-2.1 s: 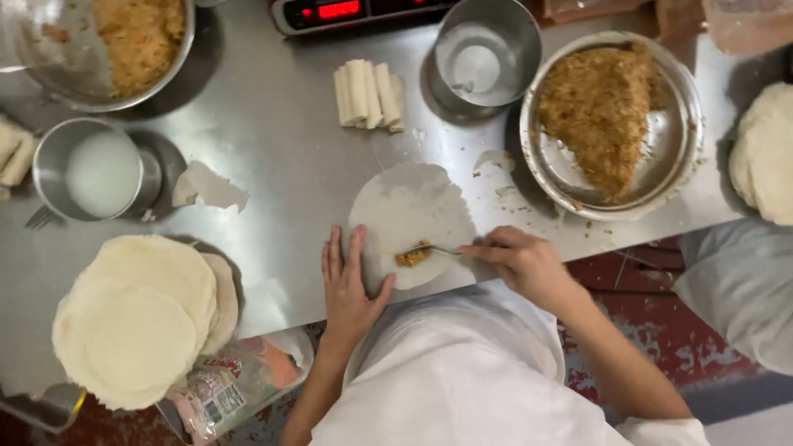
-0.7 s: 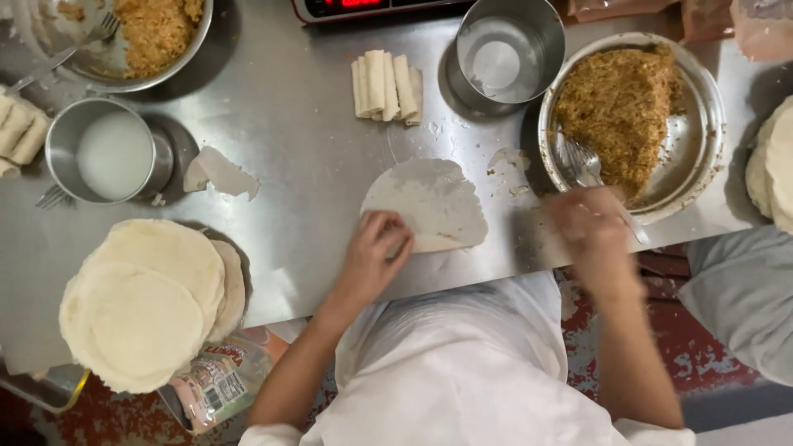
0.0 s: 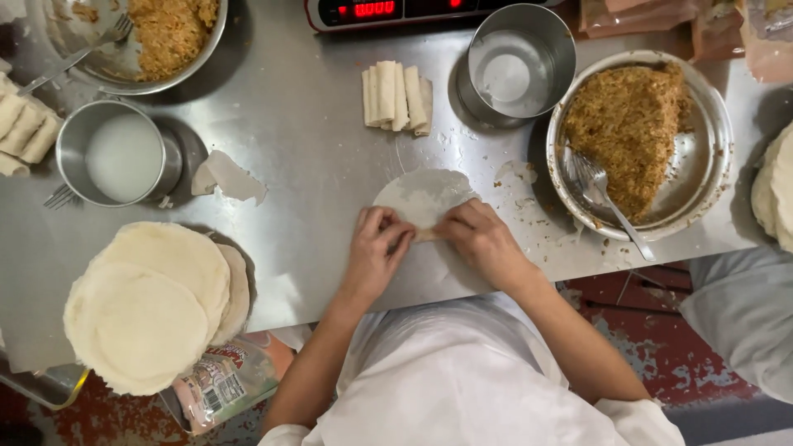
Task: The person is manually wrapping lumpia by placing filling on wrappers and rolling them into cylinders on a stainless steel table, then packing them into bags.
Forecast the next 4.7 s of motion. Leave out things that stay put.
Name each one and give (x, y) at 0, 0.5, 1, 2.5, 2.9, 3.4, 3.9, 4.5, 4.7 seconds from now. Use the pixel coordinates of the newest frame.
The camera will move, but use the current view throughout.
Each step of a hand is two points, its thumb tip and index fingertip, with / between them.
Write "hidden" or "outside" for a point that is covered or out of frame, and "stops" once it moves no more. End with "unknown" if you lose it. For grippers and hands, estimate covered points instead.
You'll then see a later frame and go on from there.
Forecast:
lumpia wrapper with filling: (424, 208) (428, 211) (442, 210) (428, 196) (426, 192) (429, 177) (431, 201) (345, 118) (359, 90)
left hand: (411, 231)/(410, 231) (391, 246)/(400, 236) (454, 260)/(462, 233) (423, 214)/(429, 210) (413, 181)/(422, 163) (419, 187)/(419, 166) (417, 210)/(414, 192) (348, 118)/(335, 111) (362, 90)/(358, 92)
right hand: (439, 231)/(439, 233) (427, 241)/(420, 238) (485, 236)/(484, 230) (440, 213)/(443, 211) (440, 194)/(440, 189) (443, 176)/(436, 165) (434, 212)/(441, 188) (442, 194)/(438, 175) (444, 196)/(440, 174)

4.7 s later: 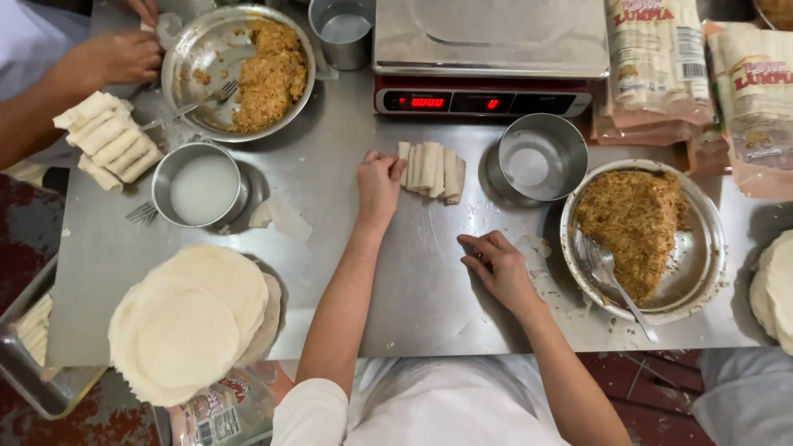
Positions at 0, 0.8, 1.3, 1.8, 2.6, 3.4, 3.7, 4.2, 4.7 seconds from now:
thin round lumpia wrapper: hidden hidden (442, 271) (440, 276) (442, 273) (423, 286) (422, 289) (447, 307) (455, 308)
left hand: (404, 161)/(400, 162) (211, 305)/(210, 298) (398, 291)/(388, 270) (465, 342)/(450, 298) (463, 322)/(459, 317) (441, 300)/(432, 284) (433, 288)/(433, 288) (430, 299)/(427, 303) (437, 303)/(439, 284)
right hand: (465, 258)/(463, 238) (467, 260)/(464, 240) (500, 259)/(474, 271) (479, 308)/(482, 292) (496, 299)/(478, 290) (451, 310)/(446, 300) (452, 312)/(445, 308) (463, 299)/(468, 289) (457, 314)/(469, 278)

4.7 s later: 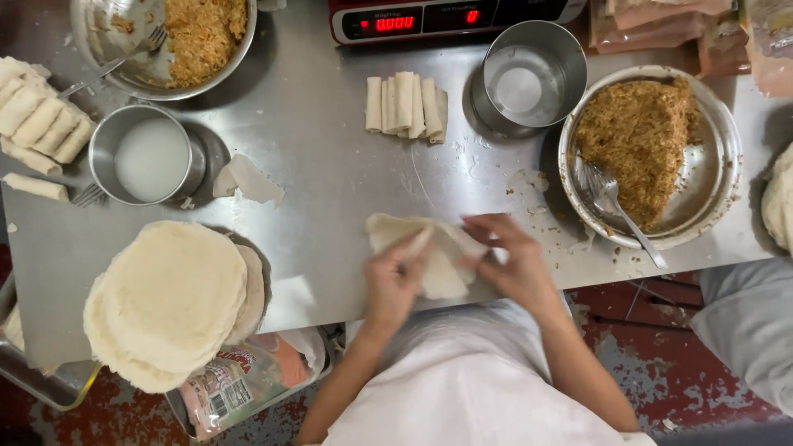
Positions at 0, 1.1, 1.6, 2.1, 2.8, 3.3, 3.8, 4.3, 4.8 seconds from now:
metal fork: (618, 208) (618, 208) (618, 208) (618, 208) (618, 208) (627, 212) (685, 153) (668, 205) (603, 212)
thin round lumpia wrapper: (449, 256) (487, 240) (511, 252) (461, 239) (440, 236) stops
thin round lumpia wrapper: (396, 242) (383, 243) (246, 258) stops
left hand: (430, 254)/(429, 234) (346, 233)/(351, 243) (353, 279)/(278, 217) (431, 242)/(430, 223) (415, 257)/(395, 201) (480, 295)/(494, 246) (467, 301)/(474, 253) (465, 301)/(474, 255) (461, 293)/(464, 253)
right hand: (452, 263)/(461, 223) (517, 199)/(509, 222) (521, 247)/(503, 255) (514, 140)/(521, 125) (446, 231)/(458, 184) (606, 226)/(619, 212) (687, 192)/(667, 157) (666, 245)/(656, 216) (609, 241)/(593, 225)

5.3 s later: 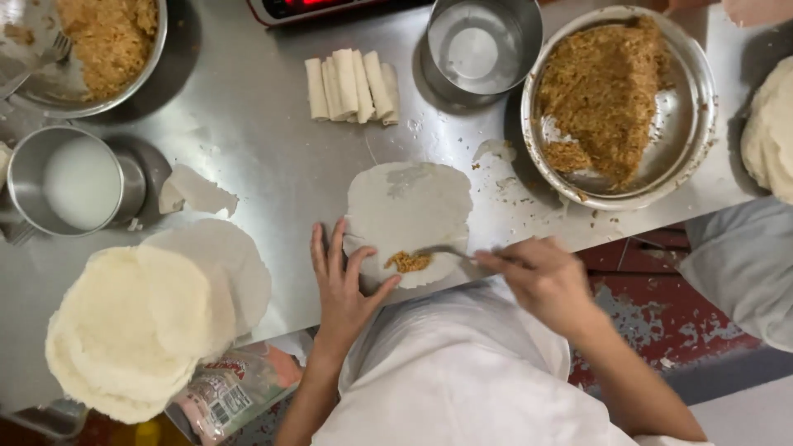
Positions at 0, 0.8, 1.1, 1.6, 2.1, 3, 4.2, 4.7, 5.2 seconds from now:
metal fork: (452, 253) (594, 182) (575, 169) stops
thin round lumpia wrapper: (408, 224) (408, 224) (406, 222) (405, 211) (405, 204) (426, 231) (416, 223) (416, 213) (412, 200)
left hand: (401, 276)/(373, 254) (415, 281)/(404, 283) (416, 280)/(410, 277) (405, 261)/(405, 244) (391, 221)/(389, 219) (412, 277)/(421, 267) (410, 251)/(415, 240) (413, 213)/(412, 192) (411, 210)/(409, 186)
right hand: (499, 265)/(488, 263) (632, 220)/(603, 185) (577, 191)/(568, 181) (419, 252)/(417, 250) (413, 226)/(422, 222) (455, 259)/(448, 261) (427, 239)/(421, 235) (426, 232)/(425, 216) (428, 198)/(419, 184)

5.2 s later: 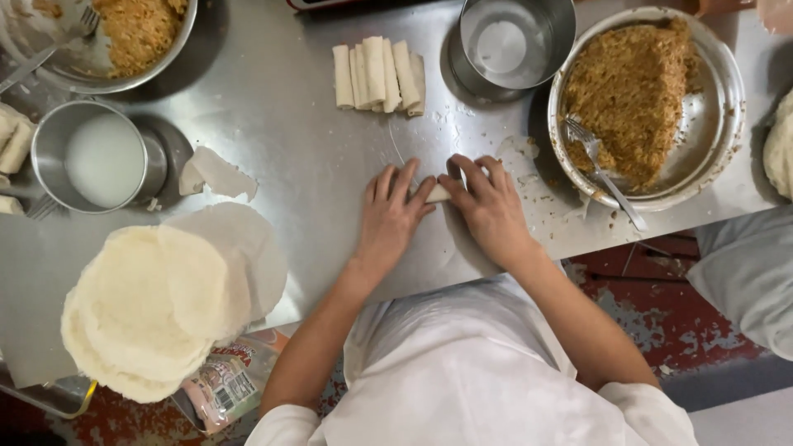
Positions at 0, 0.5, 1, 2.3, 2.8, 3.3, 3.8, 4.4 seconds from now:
thin round lumpia wrapper: (436, 193) (437, 220) (350, 125) (352, 77) stops
thin round lumpia wrapper: (223, 269) (223, 269) (223, 269) (386, 217) (441, 221) (433, 214) stops
left hand: (433, 204)/(432, 180) (431, 231)/(428, 204) (347, 118)/(344, 117) (341, 222)/(355, 211) (375, 209)/(369, 193) (434, 247)/(397, 194) (434, 250)/(394, 193) (407, 261)/(370, 215)
right hand: (452, 192)/(444, 178) (447, 209)/(450, 205) (447, 210)/(443, 198) (446, 237)/(445, 184) (472, 177)/(474, 164) (473, 86)/(488, 67) (397, 219)/(380, 172) (615, 226)/(615, 195)

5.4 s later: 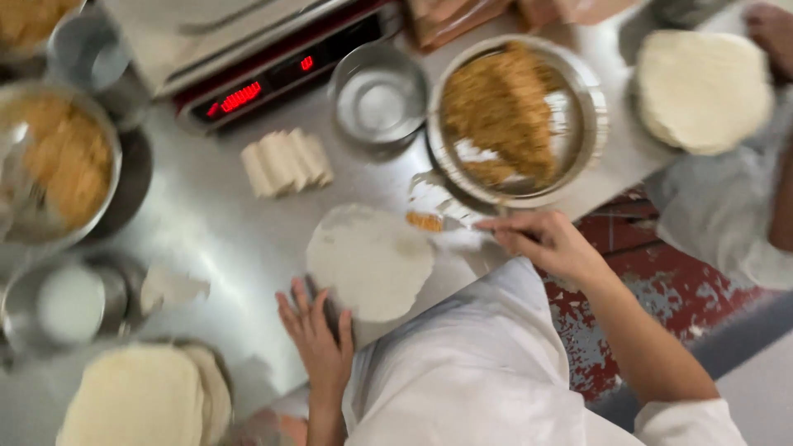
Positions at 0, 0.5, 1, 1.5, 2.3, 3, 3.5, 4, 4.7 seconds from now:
metal fork: (458, 224) (420, 280) (444, 264) (508, 182) stops
thin round lumpia wrapper: (369, 261) (369, 261) (369, 261) (369, 261) (357, 244) (367, 273) (384, 262) (369, 264) (371, 261)
left hand: (346, 313)/(327, 292) (353, 309)/(329, 295) (377, 320)/(350, 308) (392, 310)/(387, 313) (353, 263)/(347, 256) (341, 331)/(346, 318) (409, 310)/(407, 288) (379, 307)/(377, 292) (378, 289)/(371, 280)
right hand: (496, 236)/(474, 226) (455, 273)/(447, 271) (486, 259)/(467, 259) (523, 201)/(504, 187) (366, 274)/(366, 266) (399, 288)/(398, 291) (432, 275)/(426, 270) (384, 299)/(381, 296) (385, 285)/(385, 277)

